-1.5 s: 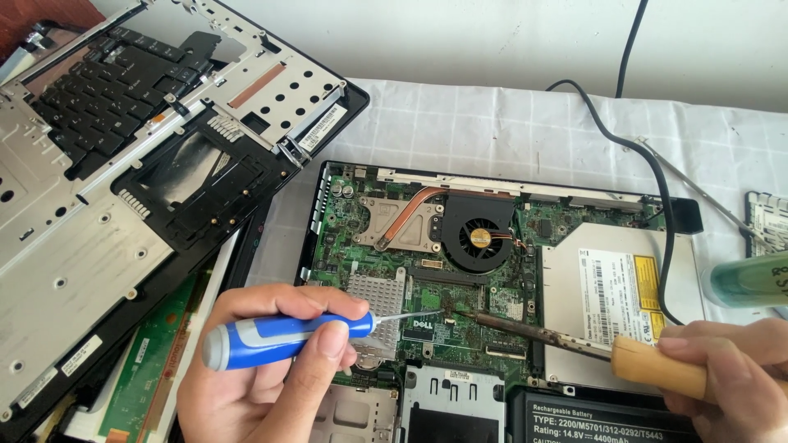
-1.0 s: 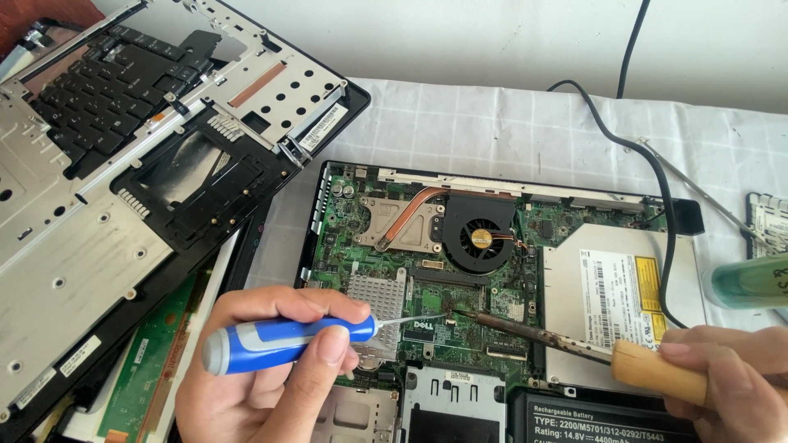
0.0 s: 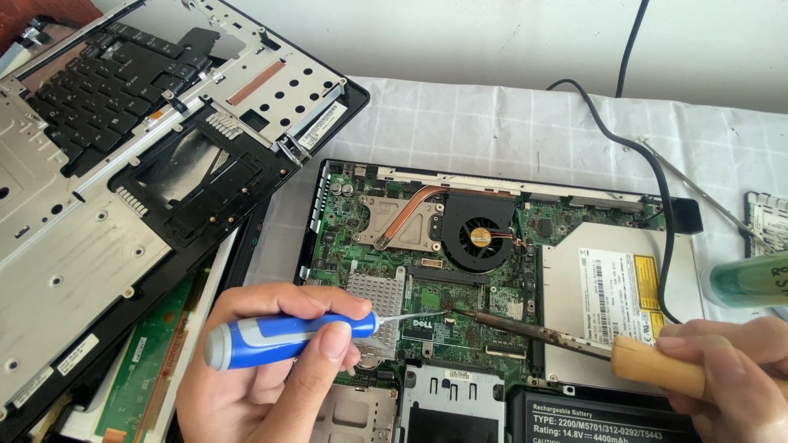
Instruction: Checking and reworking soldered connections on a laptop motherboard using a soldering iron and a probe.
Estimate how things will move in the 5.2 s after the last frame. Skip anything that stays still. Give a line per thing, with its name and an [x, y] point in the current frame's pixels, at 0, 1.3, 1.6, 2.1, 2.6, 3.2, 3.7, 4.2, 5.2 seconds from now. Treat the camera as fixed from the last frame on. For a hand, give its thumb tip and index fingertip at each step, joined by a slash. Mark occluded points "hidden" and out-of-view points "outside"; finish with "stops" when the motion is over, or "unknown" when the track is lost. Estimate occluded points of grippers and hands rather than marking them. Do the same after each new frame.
wooden-handled soldering iron: [628, 359] [629, 356] [630, 357] [626, 354] [626, 353] [624, 353] [619, 378] [626, 349] [625, 351]
right hand: [676, 363]/[666, 338] [694, 365]/[669, 341] [700, 359]/[668, 339] [710, 335]/[657, 352] [713, 335]/[657, 350] [704, 332]/[653, 351] [705, 367]/[645, 381] [713, 330]/[665, 348] [702, 333]/[654, 349]

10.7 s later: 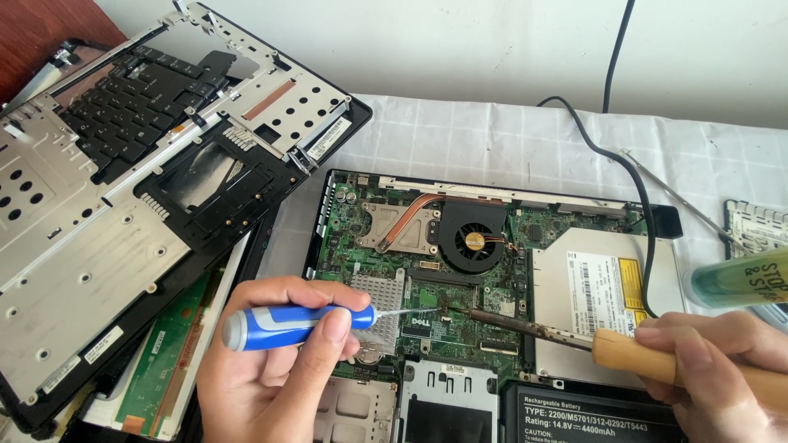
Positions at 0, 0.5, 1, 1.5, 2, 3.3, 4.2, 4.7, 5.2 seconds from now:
wooden-handled soldering iron: [609, 349] [608, 352] [610, 353] [608, 352] [608, 349] [633, 361] [630, 360] [629, 357] [635, 361]
right hand: [680, 331]/[640, 346] [683, 336]/[639, 352] [684, 335]/[642, 353] [682, 336]/[639, 353] [684, 331]/[643, 349] [681, 369]/[676, 342] [726, 341]/[674, 363] [726, 337]/[670, 357] [676, 361]/[686, 339]

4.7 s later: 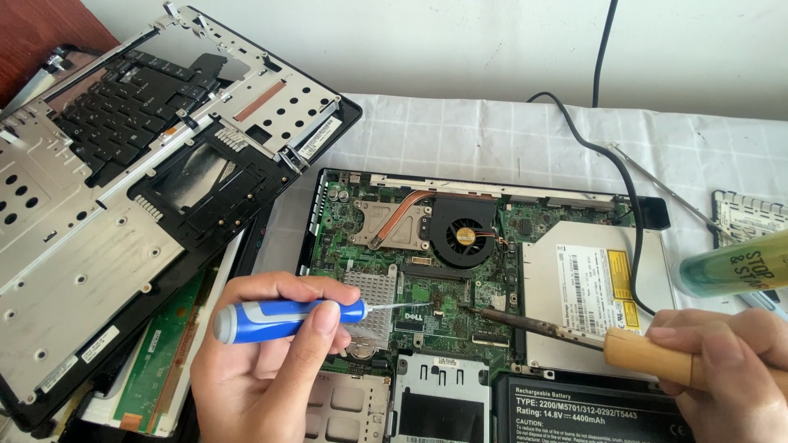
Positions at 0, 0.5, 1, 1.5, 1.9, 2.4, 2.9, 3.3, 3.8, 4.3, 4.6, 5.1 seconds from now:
wooden-handled soldering iron: [621, 349] [626, 353] [622, 355] [621, 354] [627, 353] [621, 353] [625, 351] [622, 344] [618, 349] [617, 347] [616, 344] [610, 364]
right hand: [714, 328]/[660, 349] [666, 353]/[675, 330] [719, 325]/[656, 351] [670, 346]/[660, 342] [671, 362]/[670, 330] [694, 338]/[657, 343] [701, 333]/[671, 333] [718, 311]/[654, 341] [709, 320]/[655, 347] [713, 319]/[653, 343] [712, 322]/[655, 344] [696, 367]/[649, 363]

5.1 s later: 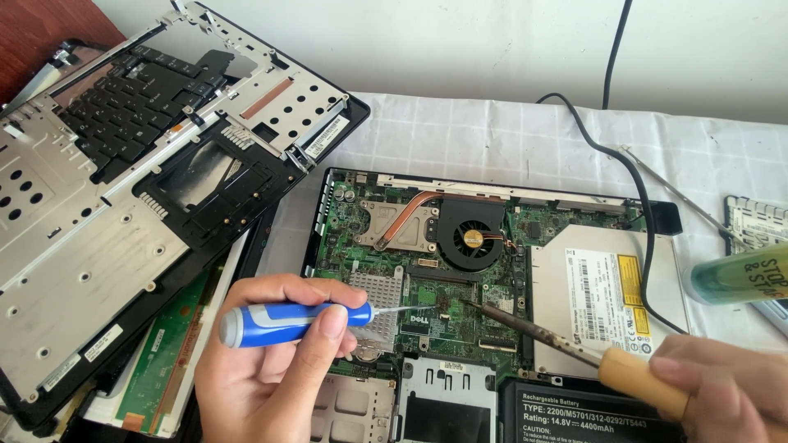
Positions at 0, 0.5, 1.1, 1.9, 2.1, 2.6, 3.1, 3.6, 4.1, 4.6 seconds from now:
blue and grey screwdriver probe: [304, 321] [304, 324] [300, 326] [281, 339] [291, 335] [299, 338] stops
wooden-handled soldering iron: [617, 370] [591, 420] [596, 378] [619, 302] [609, 313] [600, 317] stops
left hand: [335, 314]/[320, 302] [335, 317]/[321, 305] [329, 319]/[318, 308] [310, 330]/[301, 321] [320, 329]/[311, 318] [329, 334]/[320, 320] stops
right hand: [705, 375]/[656, 370] [609, 439]/[624, 441] [682, 382]/[634, 367] [711, 274]/[659, 302] [697, 275]/[647, 310] [684, 279]/[638, 314] [688, 285]/[642, 319] [682, 282]/[639, 316] [686, 281]/[645, 316] [684, 280]/[649, 315]

